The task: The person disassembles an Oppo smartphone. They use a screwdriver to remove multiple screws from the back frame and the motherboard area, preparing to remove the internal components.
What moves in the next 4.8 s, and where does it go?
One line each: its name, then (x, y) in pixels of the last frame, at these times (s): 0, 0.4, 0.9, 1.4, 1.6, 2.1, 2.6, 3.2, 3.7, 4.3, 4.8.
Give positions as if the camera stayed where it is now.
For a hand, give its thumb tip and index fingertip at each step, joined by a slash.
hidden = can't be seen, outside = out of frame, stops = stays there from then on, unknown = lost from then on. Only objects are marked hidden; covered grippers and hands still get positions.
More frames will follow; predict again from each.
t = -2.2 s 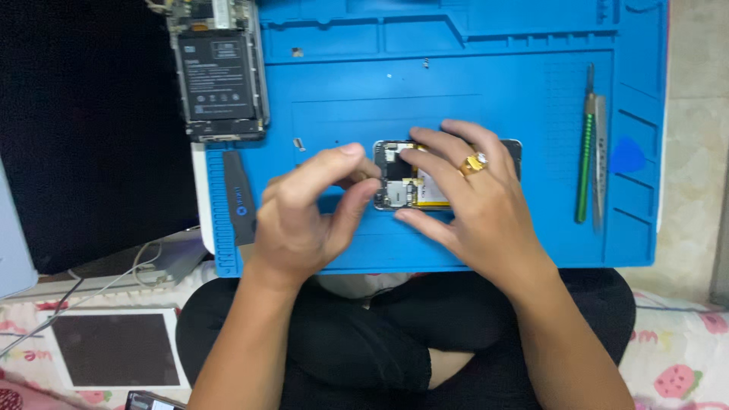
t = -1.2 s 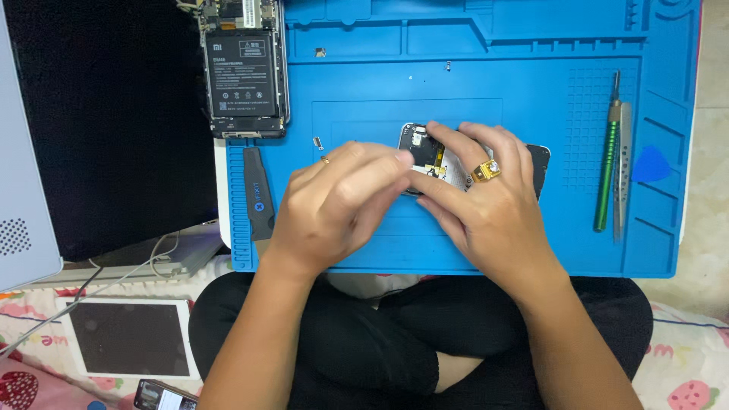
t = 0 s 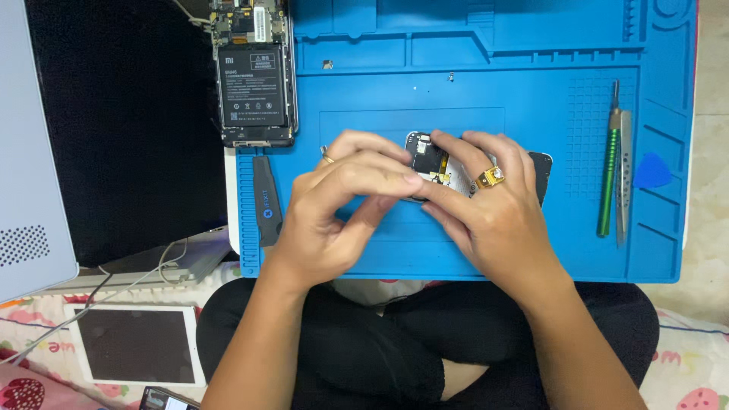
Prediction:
opened Oppo phone with yellow-edged battery: (476, 173) (475, 173) (475, 173) (478, 174) (479, 176) (481, 179) (494, 180) (489, 175) (468, 174) stops
gold precision screwdriver: hidden hidden hidden hidden (403, 172) (462, 24) (468, 22) (403, 146) (393, 152) (399, 154) (382, 173)
left hand: (399, 191)/(413, 189) (406, 186)/(410, 177) (409, 191)/(416, 184) (412, 193)/(419, 181) (403, 190)/(405, 144) (464, 36)/outside (466, 36)/outside (417, 155)/(352, 100) (408, 166)/(356, 106) (416, 173)/(363, 113) (400, 189)/(377, 145)
right hand: (421, 199)/(414, 182) (422, 197)/(409, 178) (421, 199)/(415, 180) (425, 199)/(414, 179) (426, 200)/(415, 180) (439, 204)/(430, 185) (472, 181)/(467, 175) (447, 191)/(467, 161) (445, 183)/(452, 188) (448, 181)/(454, 184) (433, 187)/(440, 187)

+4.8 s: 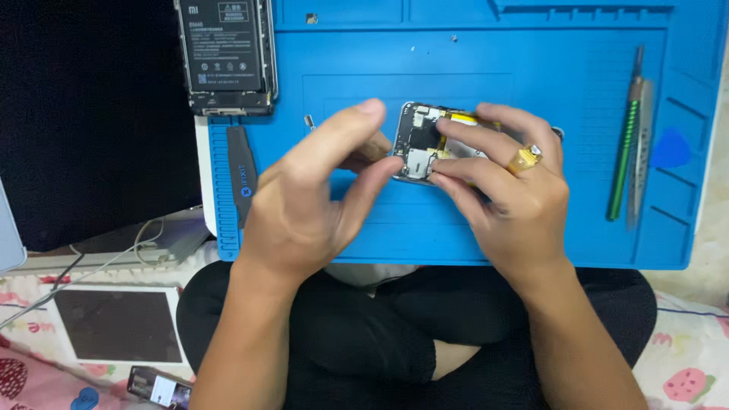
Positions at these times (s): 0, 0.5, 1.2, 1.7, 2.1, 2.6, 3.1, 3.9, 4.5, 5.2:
opened Oppo phone with yellow-edged battery: (475, 149) (477, 150) (477, 148) (475, 150) (475, 150) (475, 150) (475, 150) (475, 150) (460, 169) (442, 183)
gold precision screwdriver: (374, 148) hidden hidden hidden hidden hidden (392, 157) (400, 162) (361, 128) (385, 126)
left hand: (395, 167)/(367, 113) (411, 162)/(404, 127) (429, 184)/(431, 154) (427, 190)/(428, 153) (417, 177)/(436, 170) (411, 168)/(421, 114) (415, 181)/(349, 100) (426, 185)/(366, 113) (390, 144)/(330, 89) (407, 139)/(382, 90)
right hand: (431, 164)/(440, 165) (427, 165)/(434, 168) (430, 163)/(437, 165) (514, 122)/(511, 127) (510, 126)/(513, 145) (462, 156)/(485, 164) (432, 184)/(454, 189) (422, 191)/(442, 179) (424, 210)/(451, 133) (414, 232)/(431, 150)

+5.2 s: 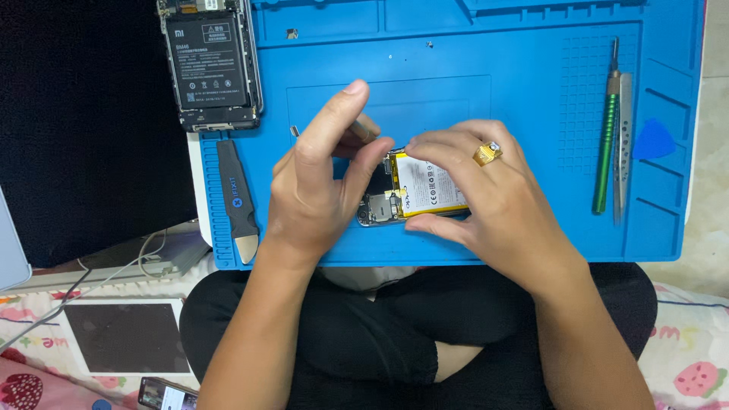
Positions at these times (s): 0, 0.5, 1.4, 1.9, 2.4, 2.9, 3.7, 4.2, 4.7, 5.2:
opened Oppo phone with yellow-edged battery: (424, 183) (422, 182) (416, 181) (417, 181) (419, 182) (420, 166) (429, 169) stops
gold precision screwdriver: (362, 131) (377, 139) hidden hidden hidden (276, 102) (395, 31) (410, 5) (392, 34) (378, 123)
tiny silver metal piece: (429, 44) (429, 44) (429, 44) (429, 44) (429, 44) (429, 44) (429, 44) (429, 44) (426, 63) (437, 117)
left hand: (386, 142)/(354, 97) (390, 142)/(391, 111) (374, 132)/(402, 99) (355, 145)/(378, 133) (376, 138)/(398, 91) (304, 116)/(238, 67) (409, 36)/(400, 26) (423, 7)/(415, 0) (404, 37)/(389, 21) (389, 128)/(368, 112)
right hand: (402, 233)/(412, 152) (400, 230)/(412, 151) (394, 226)/(412, 148) (395, 229)/(412, 147) (391, 216)/(402, 158) (394, 206)/(407, 153) (429, 199)/(434, 145) (449, 177)/(450, 149) (467, 146)/(478, 120) (439, 162)/(450, 152)

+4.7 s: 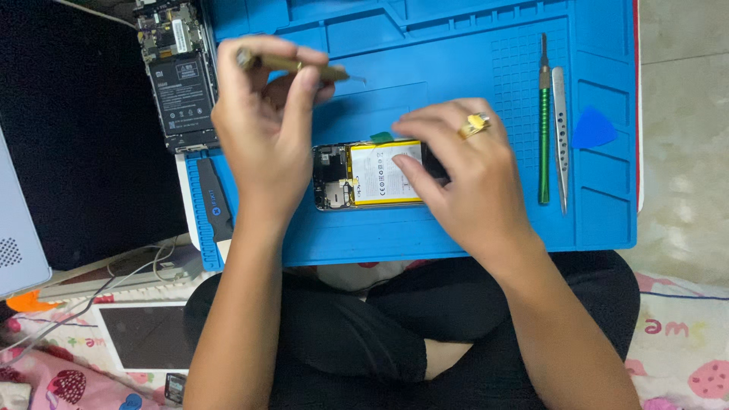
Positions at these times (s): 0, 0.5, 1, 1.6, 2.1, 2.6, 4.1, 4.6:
gold precision screwdriver: (296, 66) (304, 137) (299, 137) (297, 139) (300, 140) (226, 146) hidden hidden
tiny silver metal piece: (363, 80) (382, 126) (399, 166) (408, 169) (408, 170) hidden hidden hidden
left hand: (309, 66)/(290, 56) (311, 141)/(297, 129) (305, 140)/(292, 128) (305, 143)/(290, 130) (308, 144)/(293, 130) (251, 144)/(207, 124) (308, 170)/(300, 161) (311, 197)/(319, 178)
right hand: (398, 151)/(400, 127) (368, 167)/(377, 157) (373, 161)/(385, 164) (377, 156)/(385, 164) (377, 154)/(385, 165) (377, 153)/(390, 154) (347, 196)/(359, 187) (353, 192)/(350, 166)

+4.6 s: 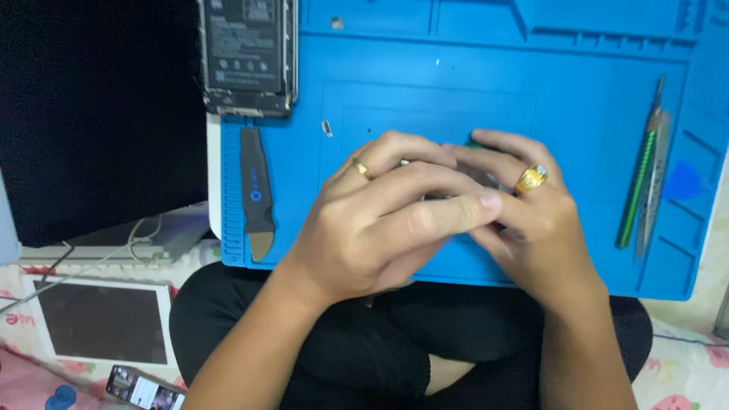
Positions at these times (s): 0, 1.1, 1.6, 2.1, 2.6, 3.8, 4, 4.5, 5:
opened Oppo phone with yellow-edged battery: (476, 182) hidden (465, 194) (456, 190) (454, 179) (457, 191) (459, 192) (459, 192) (461, 221)
left hand: (469, 217)/(498, 197) (461, 195)/(490, 204) (446, 193)/(472, 173) (446, 187)/(467, 160) (439, 161)/(454, 122) (424, 171)/(422, 137) (439, 169)/(454, 148) (439, 169)/(460, 147) (450, 192)/(482, 176)
right hand: (452, 205)/(451, 173) (459, 209)/(464, 167) (441, 212)/(454, 206) (445, 208)/(462, 205) (441, 192)/(454, 193) (448, 203)/(454, 208) (447, 200)/(457, 204) (447, 201)/(461, 207) (453, 199)/(466, 197)

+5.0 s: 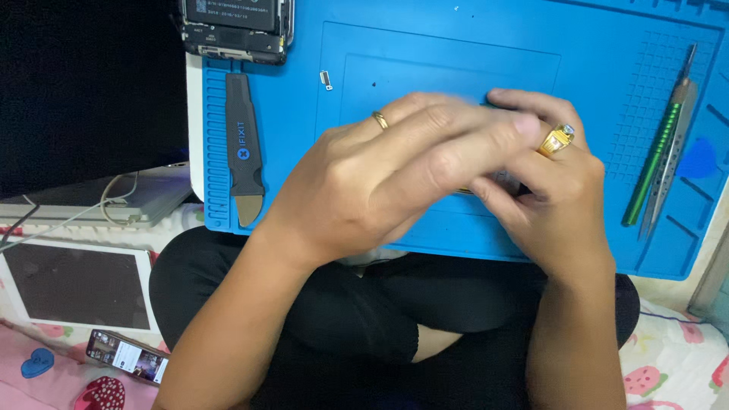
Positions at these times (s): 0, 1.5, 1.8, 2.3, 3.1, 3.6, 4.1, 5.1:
opened Oppo phone with yellow-edged battery: (469, 187) (468, 151) stops
gold precision screwdriver: hidden (348, 29) (347, 29) (270, 6) outside (323, 71) (410, 114) (359, 66)
left hand: (472, 149)/(518, 127) (370, 50)/outside (369, 49)/(347, 1) (285, 9)/outside outside (327, 86)/(301, 92) (439, 123)/(433, 144) (390, 74)/(383, 90)
right hand: (464, 162)/(478, 161) (458, 165)/(471, 167) (455, 173)/(471, 172) (474, 158)/(473, 154) (504, 88)/(498, 76) (537, 86)/(531, 65) (464, 131)/(473, 120) (468, 101)/(461, 106)

